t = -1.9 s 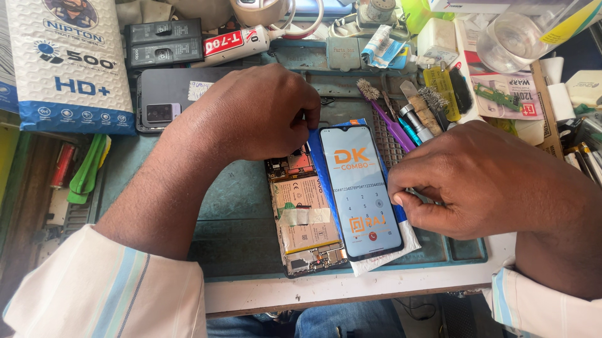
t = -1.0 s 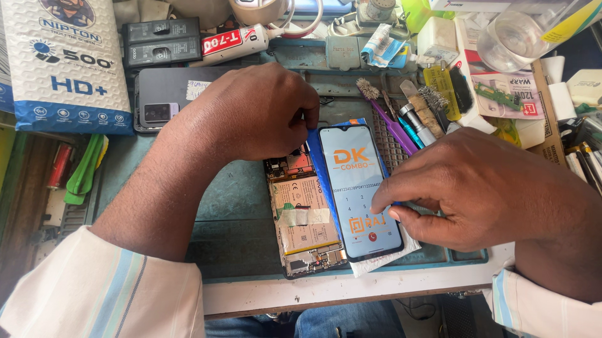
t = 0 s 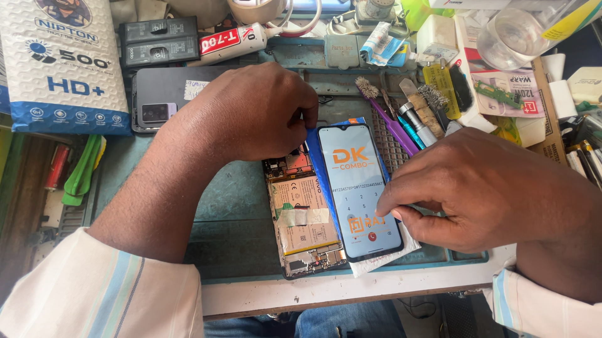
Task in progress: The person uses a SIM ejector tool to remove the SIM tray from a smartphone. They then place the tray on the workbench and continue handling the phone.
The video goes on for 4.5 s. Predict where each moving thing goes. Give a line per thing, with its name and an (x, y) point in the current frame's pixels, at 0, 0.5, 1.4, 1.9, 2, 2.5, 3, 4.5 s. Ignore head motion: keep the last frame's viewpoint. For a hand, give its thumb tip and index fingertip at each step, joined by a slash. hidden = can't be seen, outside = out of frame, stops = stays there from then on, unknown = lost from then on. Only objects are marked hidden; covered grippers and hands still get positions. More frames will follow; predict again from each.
right hand: (402, 219)/(388, 213) (403, 224)/(382, 220) (406, 222)/(386, 214) (405, 223)/(387, 215) (407, 223)/(387, 218) (409, 230)/(374, 226) (408, 237)/(369, 233) (412, 238)/(383, 230)

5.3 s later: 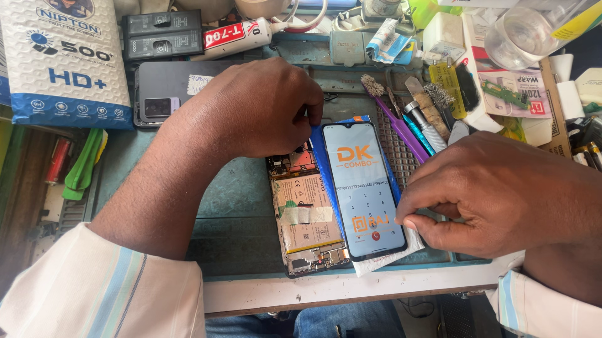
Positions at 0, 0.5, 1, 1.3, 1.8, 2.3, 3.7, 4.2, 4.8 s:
right hand: (421, 227)/(410, 223) (414, 233)/(402, 226) (415, 229)/(405, 224) (412, 217)/(424, 215) (403, 208)/(425, 203) (398, 203)/(400, 185) (395, 201)/(396, 186) (399, 200)/(397, 187) (392, 200)/(395, 188)

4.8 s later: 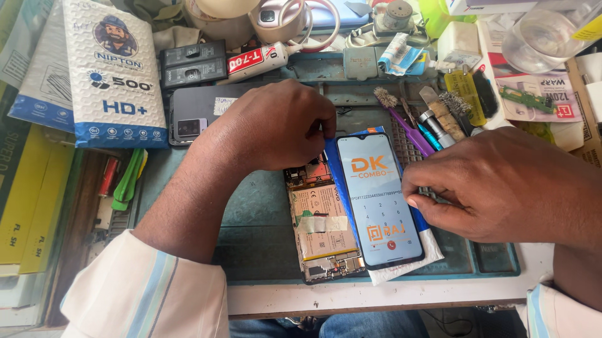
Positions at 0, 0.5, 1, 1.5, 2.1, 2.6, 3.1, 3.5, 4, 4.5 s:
left hand: (314, 138)/(320, 137) (322, 135)/(325, 135) (323, 133)/(328, 133) (324, 133)/(328, 133) (326, 132)/(330, 132) (322, 134)/(325, 135) (321, 137)/(324, 136) stops
right hand: (416, 208)/(418, 196) (427, 200)/(428, 195) (425, 186)/(422, 185) (422, 180)/(422, 179) (419, 181)/(421, 180) (413, 193)/(417, 185) (408, 194)/(411, 183) (410, 194)/(413, 185) (408, 197)/(414, 184) (423, 198)/(406, 191)

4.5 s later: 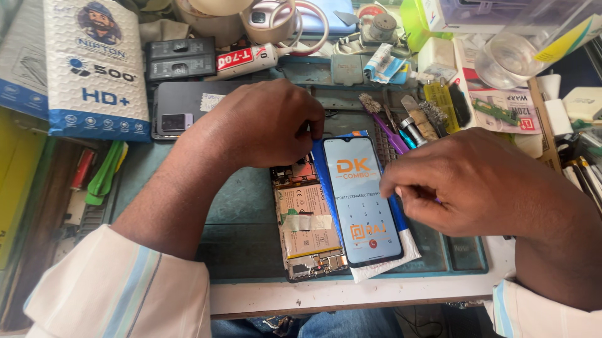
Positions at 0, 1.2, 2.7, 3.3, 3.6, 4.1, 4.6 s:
right hand: (406, 200)/(389, 193) (414, 250)/(398, 250) (392, 217)/(409, 212) (394, 199)/(389, 185) (386, 198)/(378, 182) (388, 200)/(370, 182) (391, 213)/(374, 204)

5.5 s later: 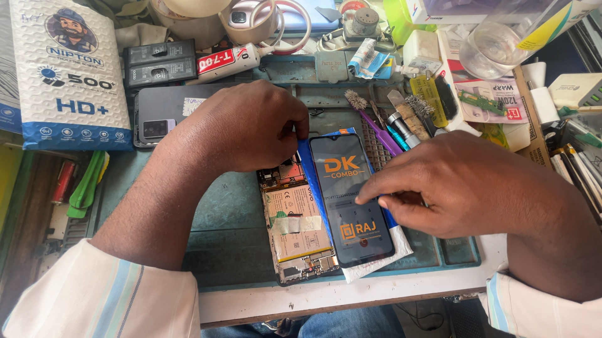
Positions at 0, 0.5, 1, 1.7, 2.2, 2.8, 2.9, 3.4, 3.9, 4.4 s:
right hand: (388, 207)/(365, 200) (393, 206)/(380, 198) (391, 212)/(357, 203) (389, 207)/(376, 200) (387, 218)/(357, 206) (388, 209)/(396, 205) (388, 208)/(391, 204) (386, 215)/(361, 208) (390, 206)/(383, 202) (389, 212)/(362, 204)

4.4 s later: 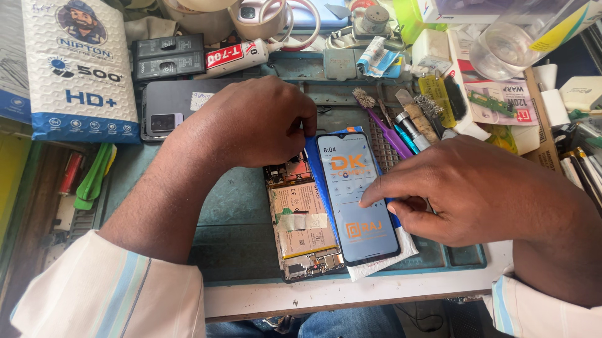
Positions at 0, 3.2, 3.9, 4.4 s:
left hand: (294, 134)/(301, 135) (313, 119)/(307, 123) (298, 127)/(302, 130) (302, 126)/(306, 124)
right hand: (398, 210)/(370, 201) (362, 203)/(356, 192) (396, 184)/(386, 169) (407, 190)/(388, 185)

